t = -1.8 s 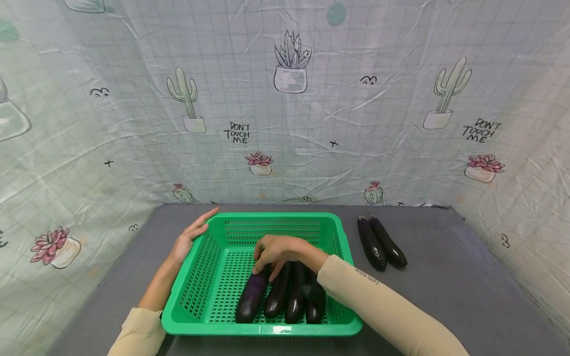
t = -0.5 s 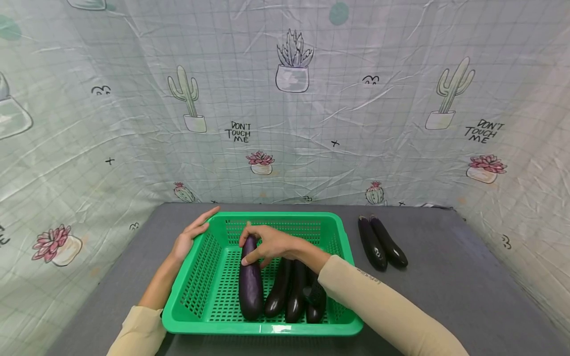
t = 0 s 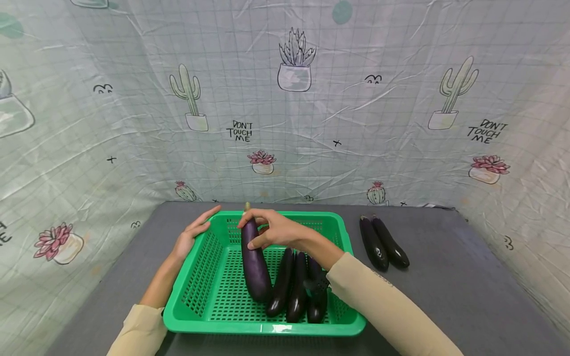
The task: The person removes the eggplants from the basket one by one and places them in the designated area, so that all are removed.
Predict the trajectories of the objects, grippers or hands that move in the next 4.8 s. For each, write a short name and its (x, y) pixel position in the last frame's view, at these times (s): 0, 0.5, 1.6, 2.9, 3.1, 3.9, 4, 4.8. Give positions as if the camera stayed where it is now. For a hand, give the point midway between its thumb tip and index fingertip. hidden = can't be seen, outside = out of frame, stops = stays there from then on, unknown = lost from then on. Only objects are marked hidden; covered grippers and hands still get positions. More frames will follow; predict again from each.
large purple eggplant: (255, 260) (269, 238) (363, 222) (419, 229) (417, 231) (412, 240) (412, 240) (409, 245)
right hand: (240, 239) (256, 217) (361, 201) (410, 206) (409, 207) (399, 216) (399, 216) (398, 222)

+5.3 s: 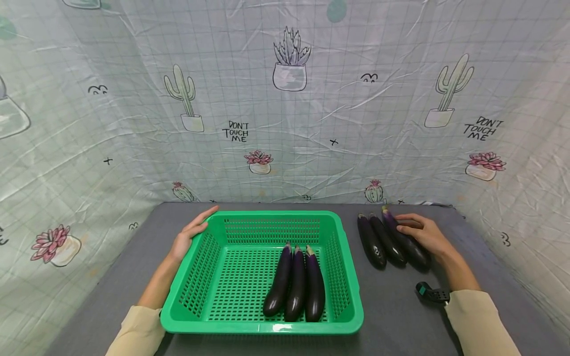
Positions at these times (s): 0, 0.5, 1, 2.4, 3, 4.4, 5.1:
right hand: (395, 222) (393, 224) (395, 226) (394, 229) (395, 229) (384, 206) (330, 212)

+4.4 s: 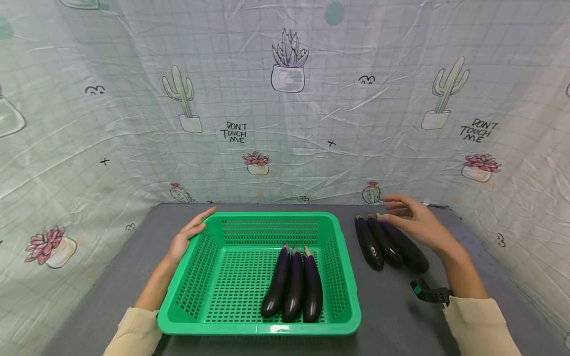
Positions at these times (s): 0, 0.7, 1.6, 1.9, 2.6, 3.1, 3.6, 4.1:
right hand: (381, 207) (327, 213) (271, 240) (269, 250) (255, 262) (252, 273) (252, 273) (250, 263)

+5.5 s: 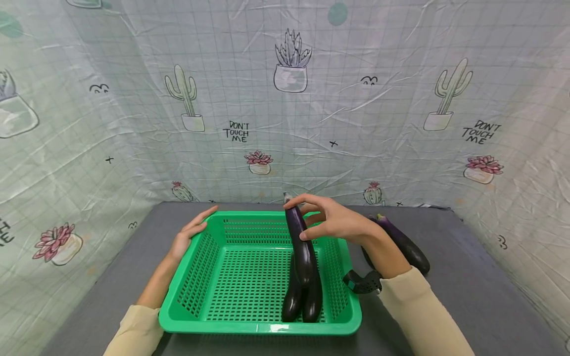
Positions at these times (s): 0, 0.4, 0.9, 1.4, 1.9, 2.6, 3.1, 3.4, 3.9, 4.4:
dark slender eggplant: (300, 243) (324, 236) (368, 225) (395, 223) (415, 222) (440, 220) (439, 226) (436, 232) (432, 235) (427, 240)
right hand: (289, 223) (318, 210) (366, 203) (394, 204) (413, 205) (436, 206) (432, 214) (429, 220) (422, 225) (417, 230)

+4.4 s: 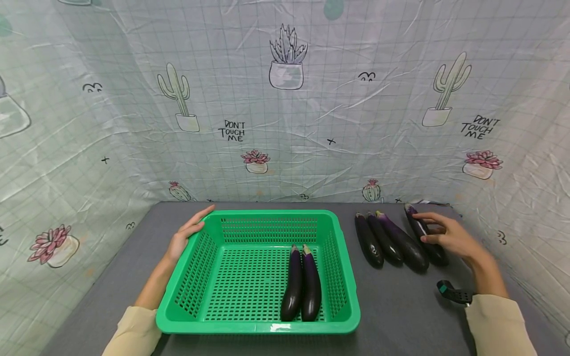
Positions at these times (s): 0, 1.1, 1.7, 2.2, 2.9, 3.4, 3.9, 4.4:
right hand: (416, 227) (413, 232) (413, 232) (413, 232) (416, 225) (404, 207) (371, 203) (306, 221)

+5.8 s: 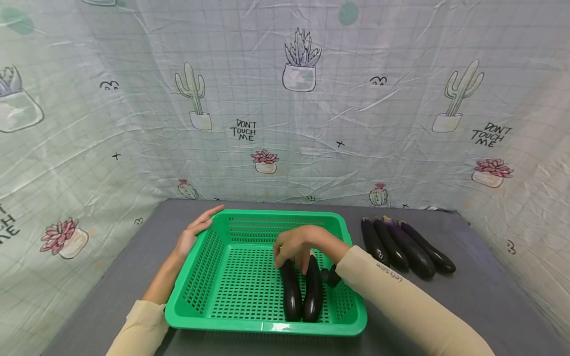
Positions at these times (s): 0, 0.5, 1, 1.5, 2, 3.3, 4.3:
dark slender eggplant: (291, 289) (281, 280) (280, 280) (281, 280) (281, 277) (295, 254) (354, 234)
right hand: (273, 268) (260, 269) (256, 271) (261, 279) (261, 275) (280, 251) (346, 227)

